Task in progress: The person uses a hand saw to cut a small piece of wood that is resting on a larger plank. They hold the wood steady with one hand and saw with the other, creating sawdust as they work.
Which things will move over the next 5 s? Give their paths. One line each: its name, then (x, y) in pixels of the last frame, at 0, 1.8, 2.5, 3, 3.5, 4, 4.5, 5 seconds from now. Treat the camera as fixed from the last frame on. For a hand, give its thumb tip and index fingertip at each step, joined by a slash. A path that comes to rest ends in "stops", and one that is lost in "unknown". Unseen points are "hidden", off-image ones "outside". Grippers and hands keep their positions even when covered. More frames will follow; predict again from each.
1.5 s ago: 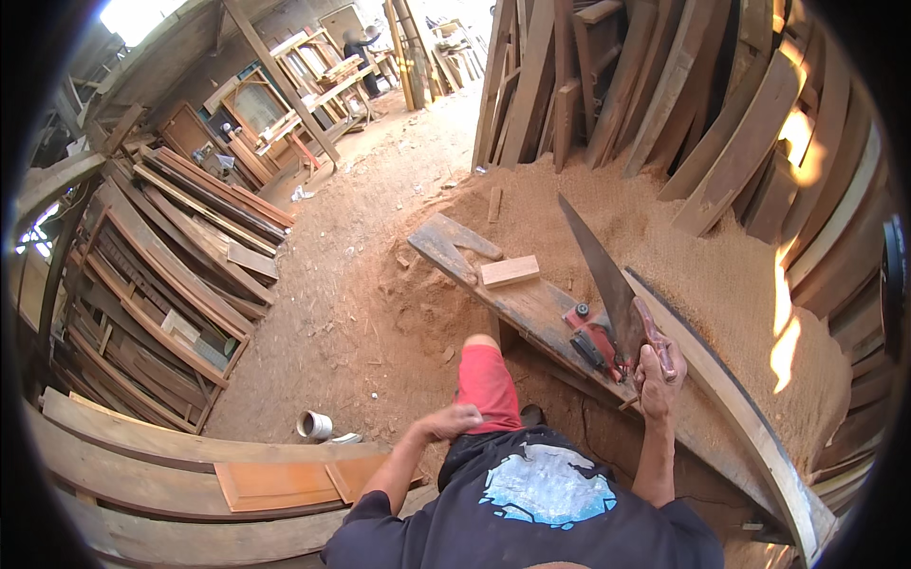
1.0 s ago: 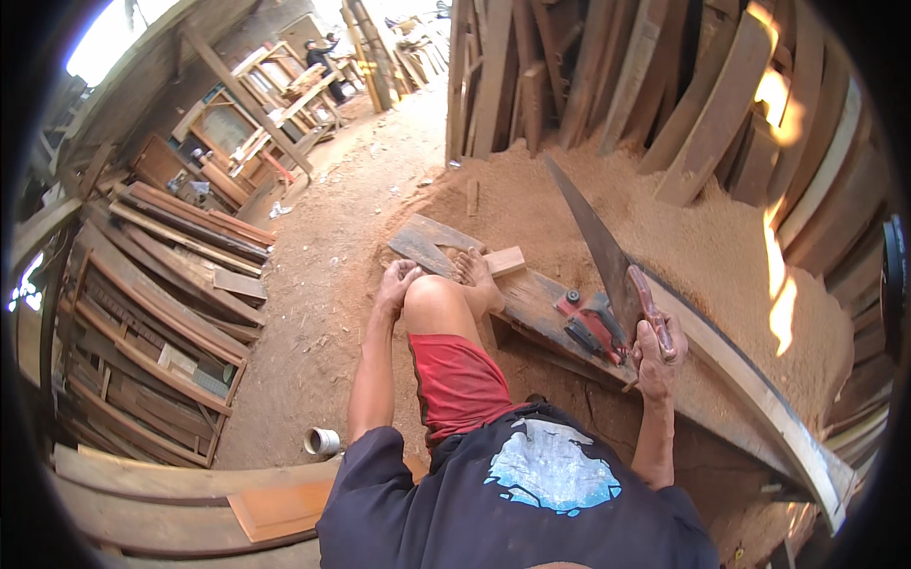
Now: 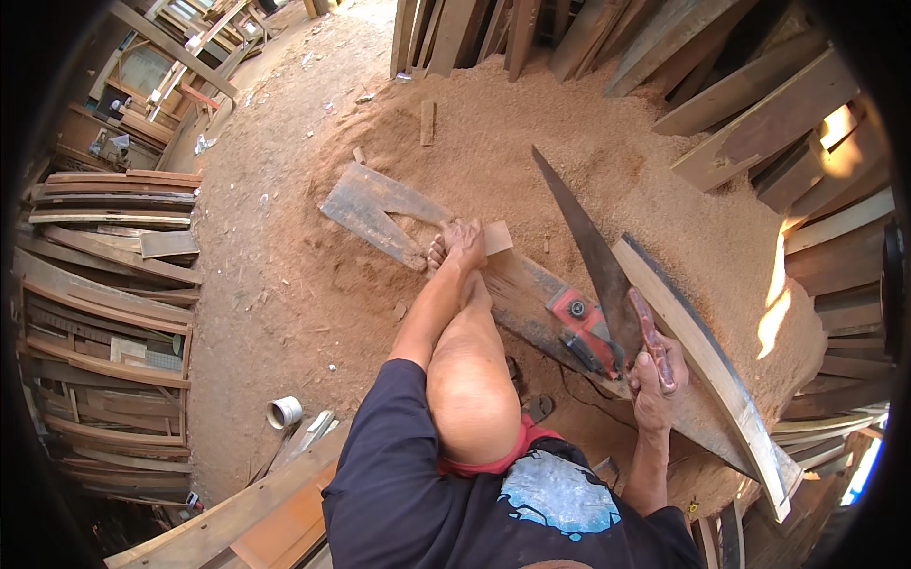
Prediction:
hand saw with reddish handle: (606, 270) (533, 290) (524, 305) (519, 305) (516, 303) (508, 291) (513, 297) (513, 299)
left hand: (474, 253)/(470, 226) (474, 246)/(461, 228) (463, 238)/(464, 228) stops
right hand: (643, 353)/(645, 336) (564, 356)/(579, 326) (559, 373)/(569, 345) (556, 377)/(567, 347) (555, 372)/(563, 346) (547, 357)/(554, 332) (552, 361)/(558, 335) (552, 363)/(559, 337)

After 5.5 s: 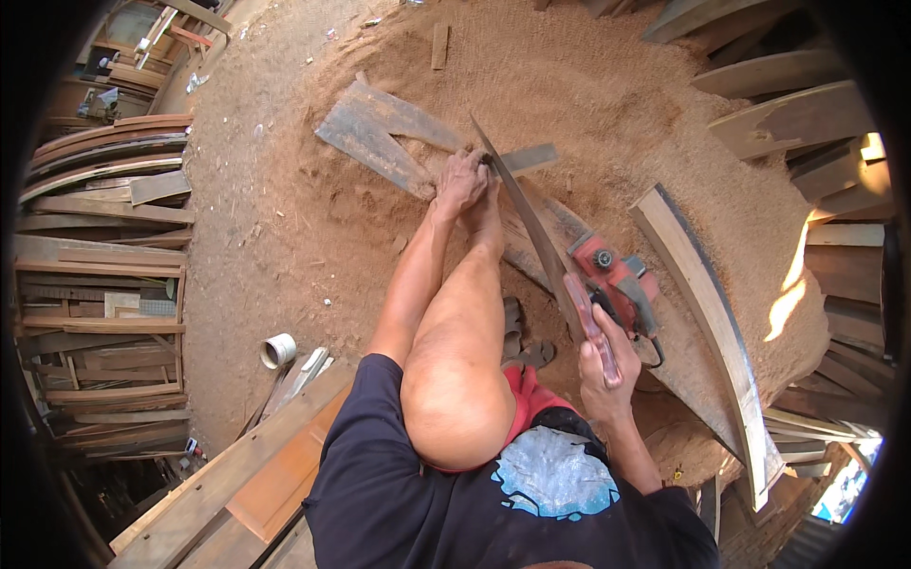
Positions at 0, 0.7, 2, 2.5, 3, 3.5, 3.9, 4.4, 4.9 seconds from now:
hand saw with reddish handle: (548, 253) (536, 210) (556, 228) (554, 232) (547, 222) (540, 210) (526, 188) (546, 240) (547, 238)
left hand: (484, 166)/(483, 152) (485, 168)/(483, 151) (526, 168)/(521, 151) stops
right hand: (583, 336)/(595, 303) (579, 278)/(585, 254) (604, 319)/(610, 285) (595, 318)/(602, 283) (586, 308)/(595, 271) (586, 296)/(594, 262) (557, 251)/(567, 219) (589, 320)/(595, 287) (586, 319)/(593, 283)

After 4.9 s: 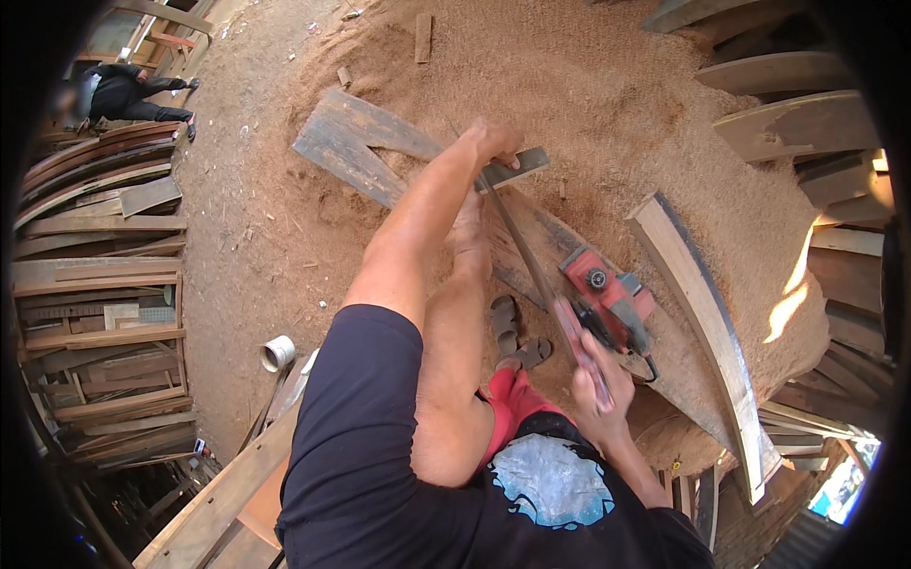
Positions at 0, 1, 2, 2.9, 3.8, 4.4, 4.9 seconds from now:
hand saw with reddish handle: (534, 270) (538, 278) (536, 284) (531, 271) (505, 227) stops
right hand: (573, 356)/(582, 320) (580, 373)/(588, 340) (574, 378)/(584, 344) (566, 376)/(577, 341) (535, 316)/(548, 279) (532, 304)/(548, 265) (535, 304)/(547, 268)

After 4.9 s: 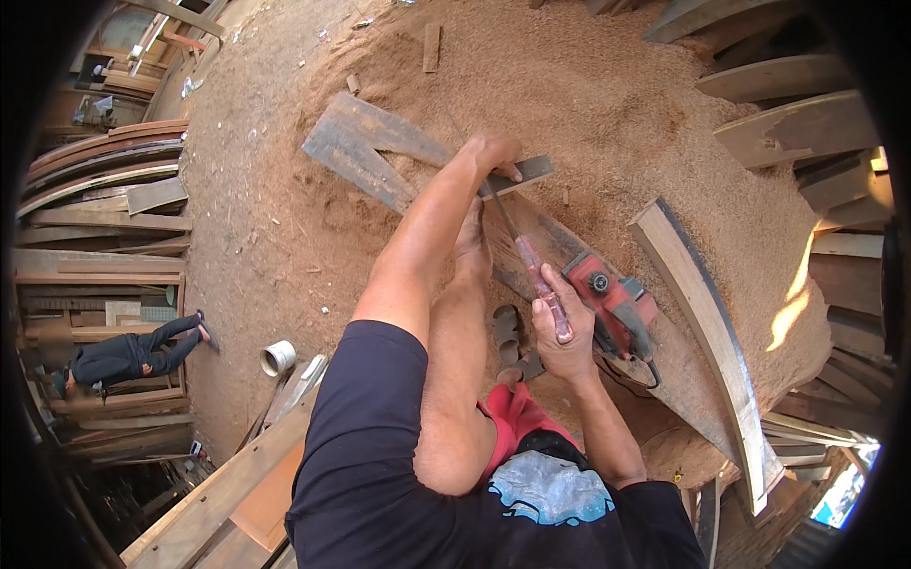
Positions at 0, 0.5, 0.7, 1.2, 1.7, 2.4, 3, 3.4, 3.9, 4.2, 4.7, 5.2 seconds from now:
hand saw with reddish handle: (510, 228) (514, 219) (521, 236) (511, 222) (504, 200) (518, 242) (525, 225) (572, 209) (547, 190) (542, 190) (544, 196) (557, 233)
left hand: (513, 178)/(506, 165) (517, 180)/(512, 165) (515, 182)/(508, 167) (516, 182)/(507, 168) (516, 180)/(509, 164) (514, 176)/(501, 162) (521, 148)/(511, 131) (455, 100)/(481, 112) (484, 152)/(492, 136) (484, 158)/(488, 140) (486, 156)/(495, 147) (484, 199)/(470, 171)
right hand: (538, 304)/(551, 268) (548, 305)/(559, 273) (553, 325)/(564, 292) (547, 305)/(556, 270) (531, 276)/(543, 239) (557, 336)/(567, 304) (566, 301)/(577, 269) (682, 332)/(658, 311) (653, 339)/(639, 339) (649, 336)/(634, 332) (653, 332)/(635, 334) (602, 333)/(606, 299)

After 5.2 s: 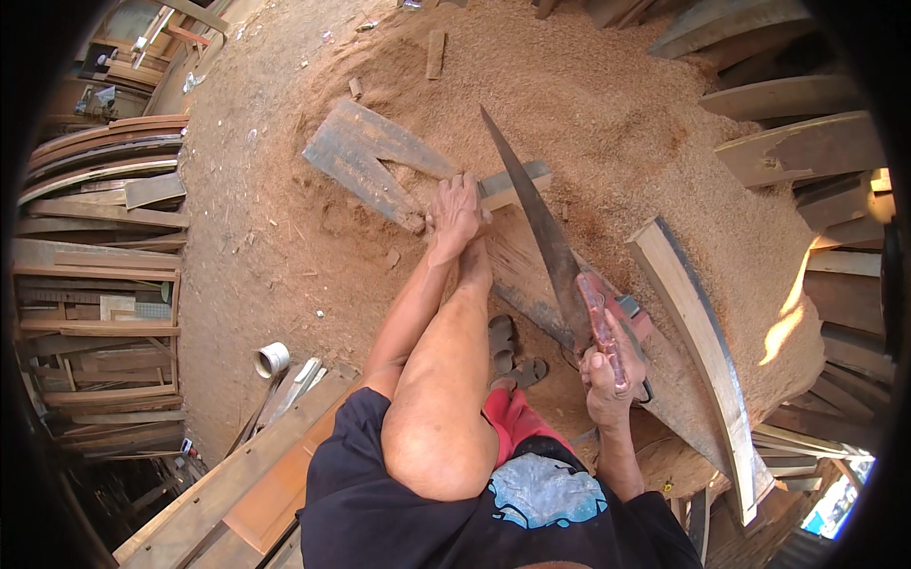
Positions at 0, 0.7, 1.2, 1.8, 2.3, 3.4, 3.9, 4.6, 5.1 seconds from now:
hand saw with reddish handle: (555, 253) (538, 286) (530, 262) (538, 251) (545, 249) (584, 256) (556, 270) (551, 279) (537, 265)
small rectangular wood block: (510, 186) (512, 188) (507, 184) (517, 196) (505, 196) (504, 167) (505, 170) (506, 174) (510, 176)
left hand: (482, 213)/(470, 184) (485, 213)/(475, 187) (468, 195)/(464, 185) (498, 204)/(474, 186) (504, 219)/(498, 194) (484, 190)/(481, 172) (476, 191)/(468, 171) (467, 180)/(463, 169) (469, 173)/(472, 168)
right hand: (596, 353)/(602, 318) (562, 380)/(579, 342) (557, 349)/(572, 314) (561, 335)/(577, 304) (567, 330)/(583, 299) (608, 362)/(626, 320) (584, 372)/(601, 322) (574, 376)/(596, 333) (566, 364)/(586, 320)

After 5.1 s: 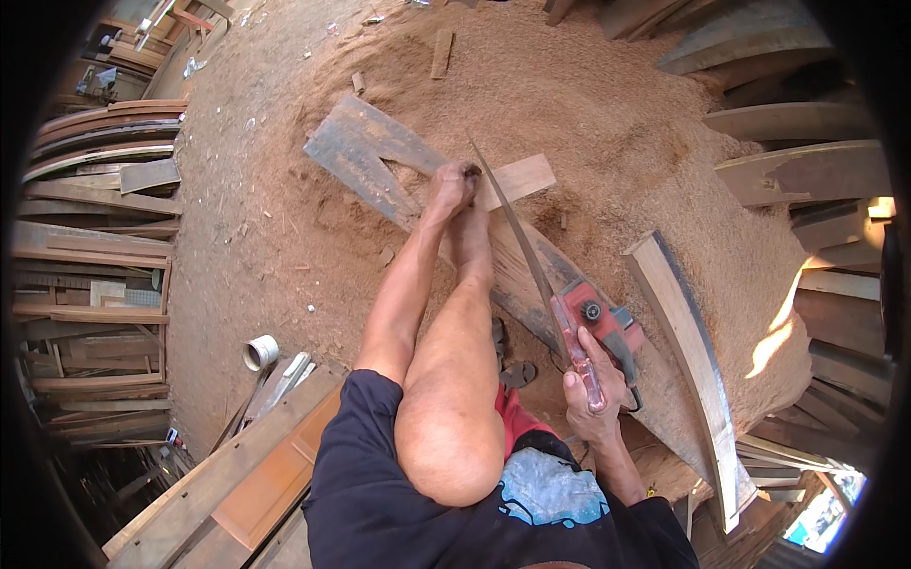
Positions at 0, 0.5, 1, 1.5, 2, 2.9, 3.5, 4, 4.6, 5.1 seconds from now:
hand saw with reddish handle: (539, 276) (531, 266) (518, 238) (524, 241) (539, 275) (478, 151) (472, 154) (516, 230) (485, 151) (481, 150)
small rectangular wood block: (512, 182) (514, 182) (512, 181) (517, 184) (515, 183) (530, 174) (521, 176) (510, 179) (529, 172) (522, 176)
right hand: (563, 375)/(585, 332) (558, 348)/(574, 311) (553, 315)/(564, 280) (553, 309)/(565, 275) (571, 364)/(577, 329) (504, 191)/(510, 171) (504, 198)/(509, 176) (551, 290)/(559, 257) (509, 185)/(516, 165) (511, 204)/(517, 181)

